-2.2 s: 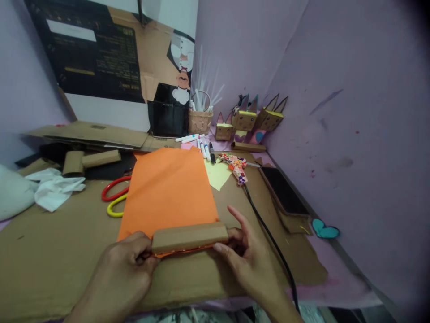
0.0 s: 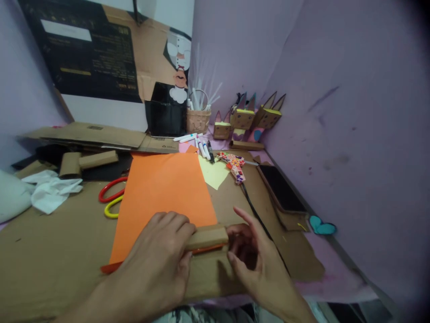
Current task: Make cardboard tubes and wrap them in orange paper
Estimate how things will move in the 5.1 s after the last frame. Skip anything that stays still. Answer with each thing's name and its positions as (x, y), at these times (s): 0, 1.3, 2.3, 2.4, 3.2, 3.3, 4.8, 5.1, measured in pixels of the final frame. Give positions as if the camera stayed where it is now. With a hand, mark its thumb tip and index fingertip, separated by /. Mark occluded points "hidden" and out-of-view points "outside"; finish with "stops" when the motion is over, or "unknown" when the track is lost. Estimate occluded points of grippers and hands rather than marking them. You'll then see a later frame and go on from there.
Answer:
brown cardboard tube: (198, 238) (187, 243) (182, 233) (182, 233) (183, 229) (184, 229) (208, 218) (185, 223)
orange paper sheet: (165, 196) (164, 205) (160, 205) (159, 207) (160, 194) (161, 194) (192, 180) (176, 183)
left hand: (186, 249)/(198, 240) (186, 198)/(192, 184) (173, 173)/(181, 174) (170, 171)/(179, 173) (172, 235)/(176, 227) (172, 235)/(176, 229) unknown
right hand: (230, 249)/(234, 211) (201, 254)/(187, 221) (192, 244)/(186, 233) (192, 244)/(185, 232) (188, 240)/(185, 227) (191, 242)/(187, 225) (214, 227)/(218, 197) (199, 231)/(198, 217)

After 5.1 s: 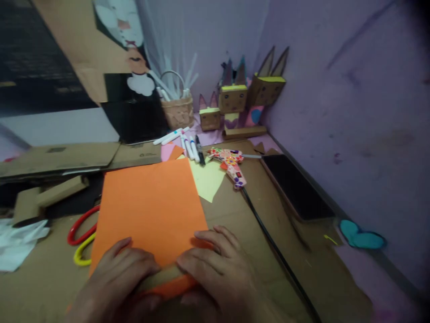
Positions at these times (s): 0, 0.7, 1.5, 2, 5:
brown cardboard tube: (163, 276) (150, 278) (152, 275) (164, 272) (141, 279)
orange paper sheet: (148, 215) (139, 232) (138, 233) (143, 229) (131, 232)
left hand: (161, 286)/(158, 271) (113, 307)/(115, 279) (121, 303)/(132, 271) (123, 298)/(132, 272) (117, 305)/(125, 270)
right hand: (177, 299)/(178, 266) (184, 284)/(174, 260) (180, 284)/(175, 262) (209, 219)/(211, 205) unknown

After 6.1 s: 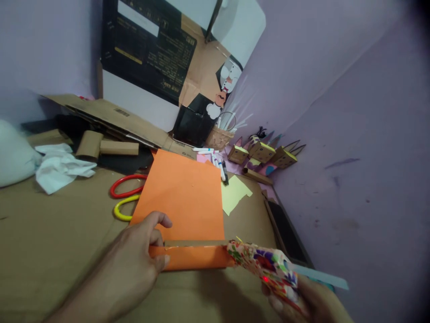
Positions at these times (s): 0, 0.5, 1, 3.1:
orange paper sheet: (183, 205) (184, 204) (184, 205) (190, 216)
left hand: (164, 253)/(167, 231) (165, 252)/(167, 229) (167, 251)/(166, 228) (198, 184)/(194, 177)

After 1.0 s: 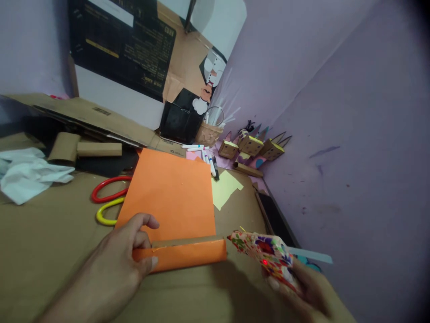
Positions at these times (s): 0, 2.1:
orange paper sheet: (172, 205) (179, 215)
left hand: (155, 253)/(154, 230) (185, 182)/(181, 175)

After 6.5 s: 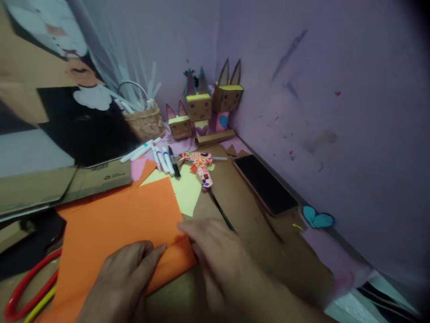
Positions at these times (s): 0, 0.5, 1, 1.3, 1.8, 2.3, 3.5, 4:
orange paper sheet: (120, 231) (113, 249) (107, 252) (111, 251) (107, 254) (117, 250) (116, 258) (100, 291)
right hand: (195, 255)/(171, 229) (179, 282)/(144, 266) (168, 293)/(131, 277) (166, 294)/(140, 267) (146, 254)/(141, 242) (136, 231)/(144, 239) (164, 262)/(178, 228) outside/(126, 285)

